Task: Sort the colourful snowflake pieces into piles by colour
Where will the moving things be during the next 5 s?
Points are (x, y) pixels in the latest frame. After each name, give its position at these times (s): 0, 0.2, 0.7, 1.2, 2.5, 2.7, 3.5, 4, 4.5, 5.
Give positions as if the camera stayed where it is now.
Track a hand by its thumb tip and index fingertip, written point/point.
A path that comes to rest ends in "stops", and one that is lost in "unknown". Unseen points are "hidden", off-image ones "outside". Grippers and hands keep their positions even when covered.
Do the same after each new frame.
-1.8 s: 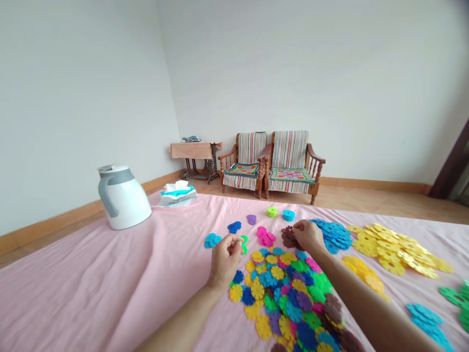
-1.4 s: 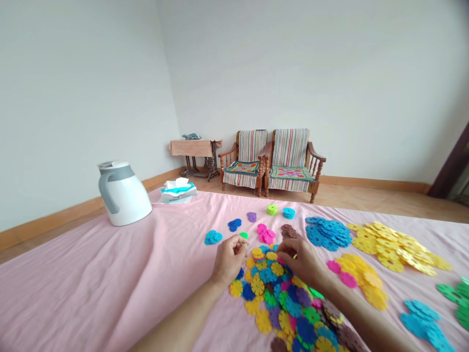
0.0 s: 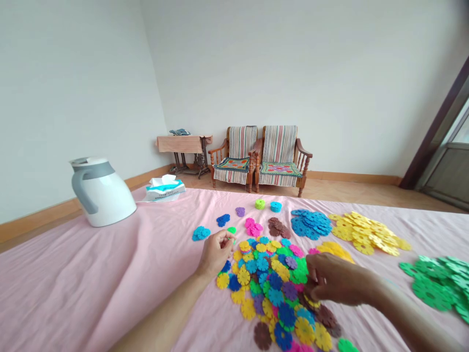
small green snowflake piece: (299, 270) (300, 267) (302, 261) (296, 267) (299, 263) (298, 264) (265, 263) (226, 237) hidden hidden
light blue snowflake piece: hidden hidden hidden hidden hidden hidden hidden (249, 267) (248, 265) (219, 245)
left hand: (235, 241)/(236, 242) (235, 241)/(235, 242) (235, 241)/(235, 243) (240, 244)/(243, 247) (227, 239)/(229, 243) (235, 247)/(237, 252) (263, 268)/(261, 267) (223, 241)/(223, 245) (252, 270)/(252, 264) (242, 255)/(243, 255)
right hand: (322, 291)/(315, 284) (314, 279)/(310, 276) (307, 269)/(300, 262) (304, 266)/(301, 265) (299, 254)/(299, 256) (303, 268)/(298, 262) (276, 268)/(278, 267) (296, 242)/(296, 245) (294, 246)/(293, 250) (294, 247)/(292, 250)

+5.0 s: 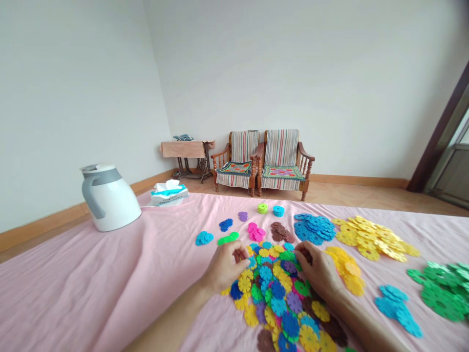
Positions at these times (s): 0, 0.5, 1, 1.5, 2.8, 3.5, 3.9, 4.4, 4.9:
light blue snowflake piece: (222, 250) (200, 234) hidden hidden hidden hidden hidden hidden hidden
light blue snowflake piece: hidden hidden (266, 275) (245, 252) hidden hidden hidden hidden hidden
light blue snowflake piece: hidden hidden hidden hidden (248, 256) (224, 232) (203, 234) hidden hidden
left hand: (245, 260)/(246, 260) (203, 233)/(204, 230) (261, 281)/(276, 268) (245, 252)/(252, 252) (243, 262)/(256, 256) (221, 235)/(226, 233) (204, 234)/(209, 230) (262, 263)/(259, 247) (261, 264)/(264, 255)

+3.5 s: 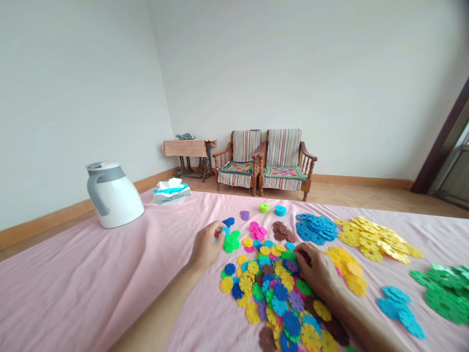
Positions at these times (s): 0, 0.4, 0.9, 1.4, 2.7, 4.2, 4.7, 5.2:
light blue snowflake piece: (226, 231) (206, 232) hidden hidden hidden hidden hidden hidden
dark blue snowflake piece: (230, 269) (230, 269) (230, 269) (230, 269) (230, 269) (231, 268) (234, 240) (228, 224)
left hand: (223, 233)/(228, 231) (206, 232)/(211, 228) (263, 262)/(261, 246) (263, 262)/(266, 254) (292, 332)/(297, 314) (230, 274)/(228, 266) (231, 239)/(228, 238) (226, 222)/(227, 221)

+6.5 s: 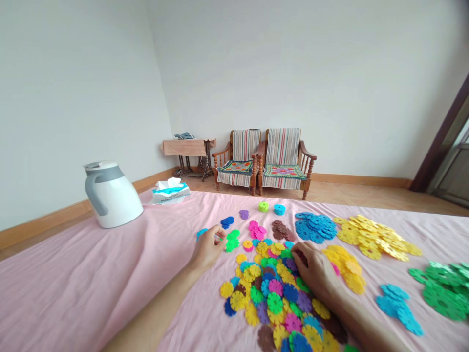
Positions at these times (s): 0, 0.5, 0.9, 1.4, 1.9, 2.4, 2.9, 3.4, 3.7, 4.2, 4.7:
light blue snowflake piece: (245, 266) (245, 266) (243, 267) (234, 245) (207, 236) hidden hidden hidden hidden hidden hidden
light blue snowflake piece: hidden hidden hidden hidden hidden hidden (257, 242) (257, 242) (257, 242) (255, 244) (235, 229)
left hand: (227, 241)/(226, 238) (241, 271)/(252, 265) (238, 276)/(248, 268) (231, 249)/(232, 250) (208, 237)/(208, 237) (216, 237)/(222, 233) (253, 260)/(256, 247) (261, 273)/(265, 268) (249, 246)/(256, 246) (256, 248)/(261, 245) (230, 228)/(234, 232)
right hand: (295, 253)/(294, 259) (295, 253)/(293, 258) (295, 253)/(293, 258) (295, 253)/(294, 259) (295, 254)/(293, 258) (296, 252)/(294, 256) (296, 251)/(289, 248) (291, 255)/(293, 269) (296, 246)/(305, 265) stops

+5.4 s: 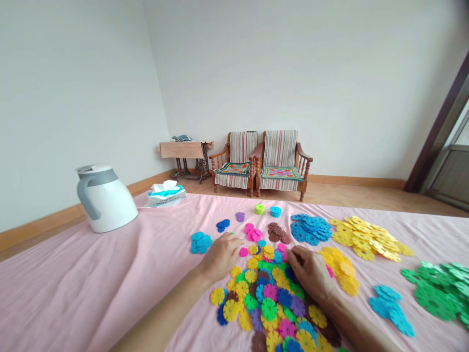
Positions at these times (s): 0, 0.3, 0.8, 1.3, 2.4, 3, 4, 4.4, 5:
pink snowflake piece: (244, 252) (245, 255) (254, 232) hidden hidden hidden hidden hidden hidden
light blue snowflake piece: (262, 243) (262, 243) (262, 243) (262, 243) hidden (211, 227) hidden hidden hidden
left hand: (238, 248)/(245, 247) (248, 256)/(247, 264) (249, 229)/(251, 234) (252, 229)/(256, 232) (255, 236)/(257, 241) (209, 226)/(211, 226) (256, 267)/(262, 273) (255, 270)/(258, 275) (257, 272)/(259, 280)
right hand: (287, 251)/(297, 269) (287, 251)/(297, 269) (287, 250)/(296, 268) (287, 249)/(296, 267) (286, 250)/(296, 266) (287, 250)/(296, 266) (282, 260)/(277, 253) (287, 255)/(283, 262) (301, 254)/(300, 260)

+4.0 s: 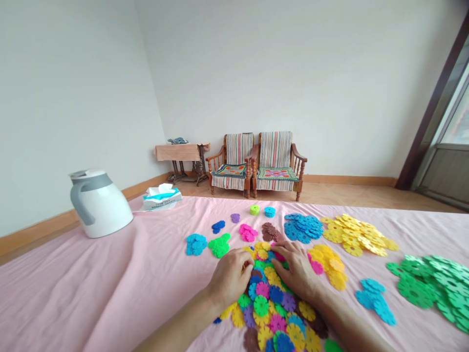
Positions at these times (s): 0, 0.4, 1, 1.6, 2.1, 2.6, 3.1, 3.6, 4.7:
small brown snowflake piece: hidden hidden (304, 294) (301, 291) (286, 251) (277, 240) (277, 240) (277, 240) hidden
left hand: (249, 267)/(255, 272) (248, 269)/(251, 275) (251, 271)/(252, 279) (251, 270)/(253, 278) (241, 263)/(248, 266) (244, 268)/(250, 273) (244, 268)/(250, 273) (244, 268)/(250, 272) (228, 224)/(229, 223)
right hand: (275, 259)/(270, 252) (279, 254)/(276, 261) (293, 253)/(292, 258) (311, 299)/(305, 289) (288, 249)/(292, 252) (285, 242)/(286, 244) (300, 280)/(297, 276) (301, 280)/(298, 275) (277, 248)/(283, 260)

